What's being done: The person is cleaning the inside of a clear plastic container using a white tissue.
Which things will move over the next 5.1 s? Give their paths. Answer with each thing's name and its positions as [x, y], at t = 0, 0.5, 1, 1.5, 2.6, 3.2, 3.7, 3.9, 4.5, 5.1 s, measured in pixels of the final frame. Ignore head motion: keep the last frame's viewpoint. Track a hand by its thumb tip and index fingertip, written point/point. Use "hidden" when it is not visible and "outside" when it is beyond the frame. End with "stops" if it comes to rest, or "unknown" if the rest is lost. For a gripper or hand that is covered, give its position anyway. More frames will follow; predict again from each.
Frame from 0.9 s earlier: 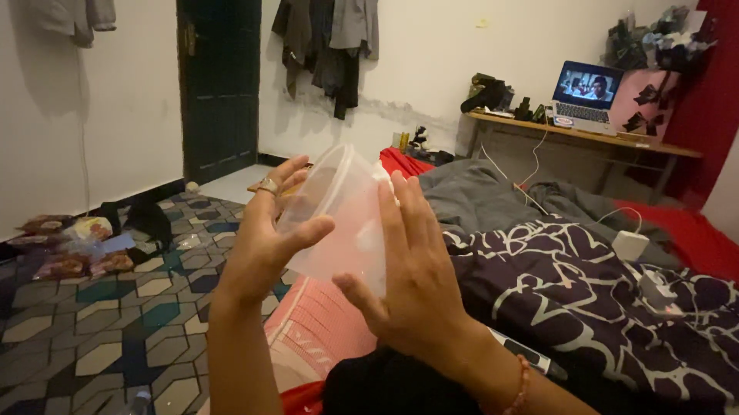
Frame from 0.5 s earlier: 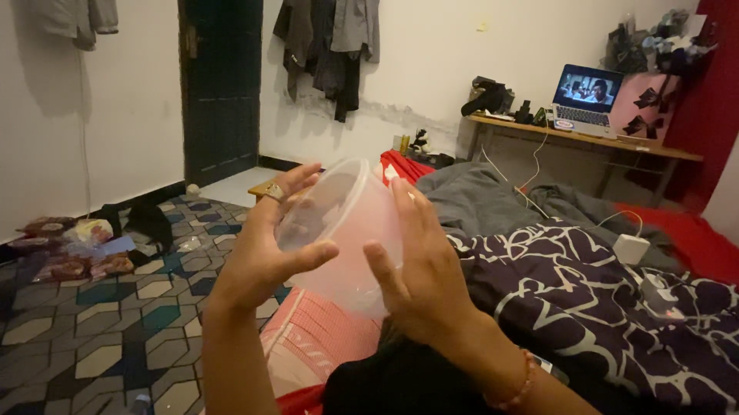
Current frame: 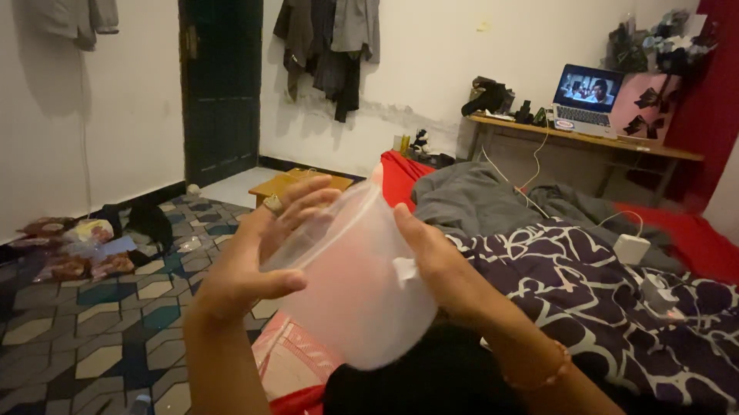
clear plastic container: [356, 277] [348, 260] [369, 201] [375, 210] [368, 233] [390, 298] [377, 240] [382, 230] [369, 213] [364, 246]
white tissue: [405, 270] [385, 263] [404, 242] [412, 232] [449, 220] [440, 223] [418, 219] [427, 212] [425, 215] [411, 214]
left hand: [310, 277]/[322, 182] [261, 253]/[309, 172] [338, 245]/[301, 151] [337, 267]/[291, 157] [342, 268]/[326, 194] [342, 309]/[357, 238] [350, 242]/[340, 214] [352, 227]/[338, 210] [334, 216]/[337, 202] [278, 215]/[337, 219]
right hand: [403, 211]/[369, 229] [408, 206]/[353, 220] [424, 210]/[382, 208] [428, 211]/[399, 203] [469, 192]/[432, 186] [453, 208]/[420, 219] [456, 199]/[409, 195] [456, 210]/[424, 198] [383, 234]/[418, 176] [464, 222]/[395, 200]

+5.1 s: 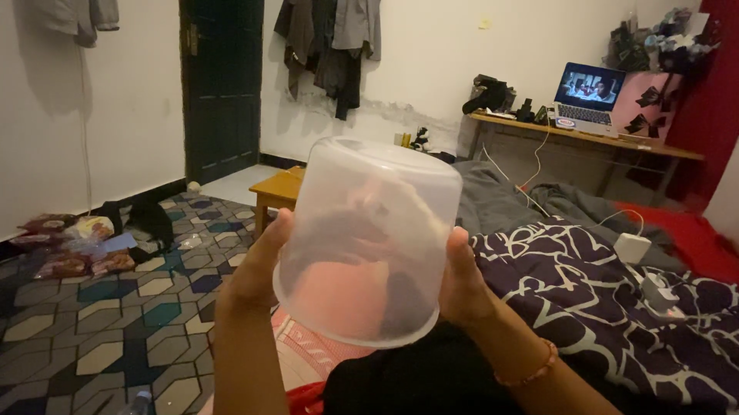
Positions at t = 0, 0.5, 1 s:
clear plastic container: [368, 242] [374, 233] [383, 251]
white tissue: [416, 210] [442, 229] [424, 219]
left hand: [282, 210]/[340, 214] [334, 247]/[350, 201] [315, 206]/[341, 181]
right hand: [470, 218]/[399, 195] [432, 227]/[418, 177] [482, 194]/[390, 200]

